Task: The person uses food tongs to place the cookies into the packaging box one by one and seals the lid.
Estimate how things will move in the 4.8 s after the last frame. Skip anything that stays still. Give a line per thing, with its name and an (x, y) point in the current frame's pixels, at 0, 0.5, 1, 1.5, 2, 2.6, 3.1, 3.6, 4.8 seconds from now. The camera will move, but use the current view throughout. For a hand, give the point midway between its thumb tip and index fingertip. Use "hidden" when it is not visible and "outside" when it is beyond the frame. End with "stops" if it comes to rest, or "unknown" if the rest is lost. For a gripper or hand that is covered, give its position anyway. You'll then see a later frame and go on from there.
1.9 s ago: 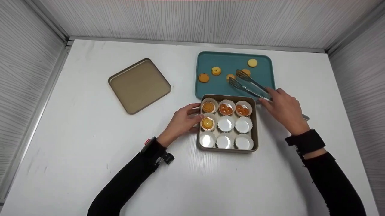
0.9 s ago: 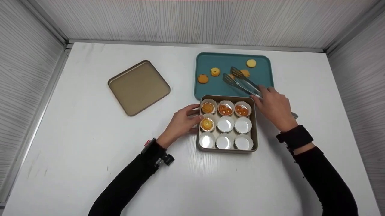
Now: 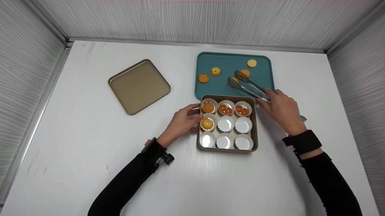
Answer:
metal food tongs: (263, 95) (262, 95) (268, 94) (273, 100) (276, 114) (276, 126) (271, 128) (268, 128) (267, 93)
golden orange cookie: (235, 79) (235, 79) (239, 76) (240, 80) (237, 96) (230, 116) (227, 123) stops
right hand: (258, 92) (257, 92) (263, 90) (268, 98) (268, 112) (266, 126) (261, 128) (259, 128) (264, 90)

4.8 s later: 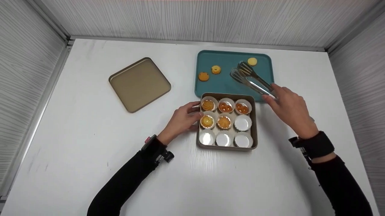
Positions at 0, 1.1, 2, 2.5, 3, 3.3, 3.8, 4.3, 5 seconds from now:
metal food tongs: (267, 91) (246, 81) (245, 80) (251, 82) (268, 94) (277, 103) (288, 118) (296, 127) (294, 128)
yellow swirl cookie: (216, 70) (219, 68) (219, 68) (221, 68) (234, 77) (238, 85) (242, 100) (245, 114) (243, 122)
right hand: (264, 88) (242, 81) (240, 79) (247, 80) (262, 92) (270, 102) (279, 117) (285, 125) (281, 128)

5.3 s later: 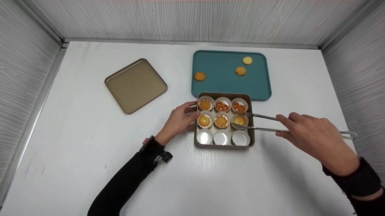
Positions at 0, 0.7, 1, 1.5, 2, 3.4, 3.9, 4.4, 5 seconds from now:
metal food tongs: (288, 125) (287, 125) (284, 109) (275, 89) (272, 87) (271, 87) (274, 93) (272, 102) (268, 116)
golden chocolate chip cookie: (241, 71) (241, 71) (241, 71) (241, 71) (241, 71) (246, 68) (244, 73) (235, 84) (224, 102)
right hand: (276, 125) (273, 123) (275, 108) (272, 87) (268, 85) (267, 85) (266, 90) (266, 101) (260, 114)

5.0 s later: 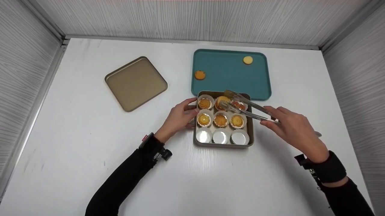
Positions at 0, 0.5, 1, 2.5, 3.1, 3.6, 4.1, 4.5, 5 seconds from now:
metal food tongs: (268, 115) (260, 123) (252, 129) (250, 125) (261, 94) (248, 85) (236, 80) stops
golden chocolate chip cookie: (224, 101) (214, 116) (206, 131) (203, 137) stops
right hand: (260, 113) (252, 123) (244, 129) (243, 123) (255, 90) (242, 82) (229, 79) stops

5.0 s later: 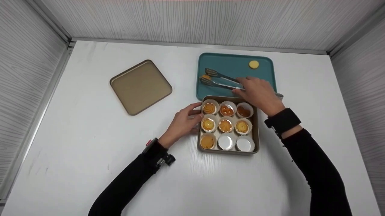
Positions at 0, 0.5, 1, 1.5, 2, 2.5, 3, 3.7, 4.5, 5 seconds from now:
metal food tongs: (240, 85) (250, 87) (258, 90) (257, 91) (261, 91) (267, 98) (275, 113) (276, 129) (276, 138) (274, 138)
dark orange chip cookie: (206, 79) (216, 78) (224, 80) (224, 80) (226, 80) (229, 83) (230, 100) (228, 123) (228, 140) (227, 140)
right hand: (232, 85) (243, 86) (251, 88) (250, 89) (254, 88) (260, 96) (267, 112) (268, 129) (266, 139) (263, 139)

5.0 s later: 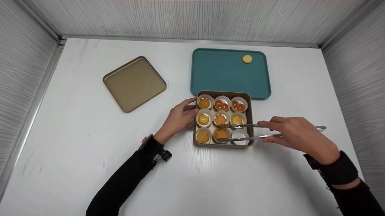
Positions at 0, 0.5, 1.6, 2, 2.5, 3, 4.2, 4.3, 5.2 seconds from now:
metal food tongs: (268, 130) (268, 129) (280, 81) (277, 78) (275, 76) (273, 75) (269, 79) (269, 80) (278, 92)
pale yellow round cookie: (247, 59) (247, 59) (247, 59) (247, 59) (248, 58) (248, 58) (244, 62) (244, 62) (248, 71)
right hand: (257, 131) (259, 129) (275, 77) (272, 75) (270, 75) (267, 74) (263, 77) (264, 77) (269, 89)

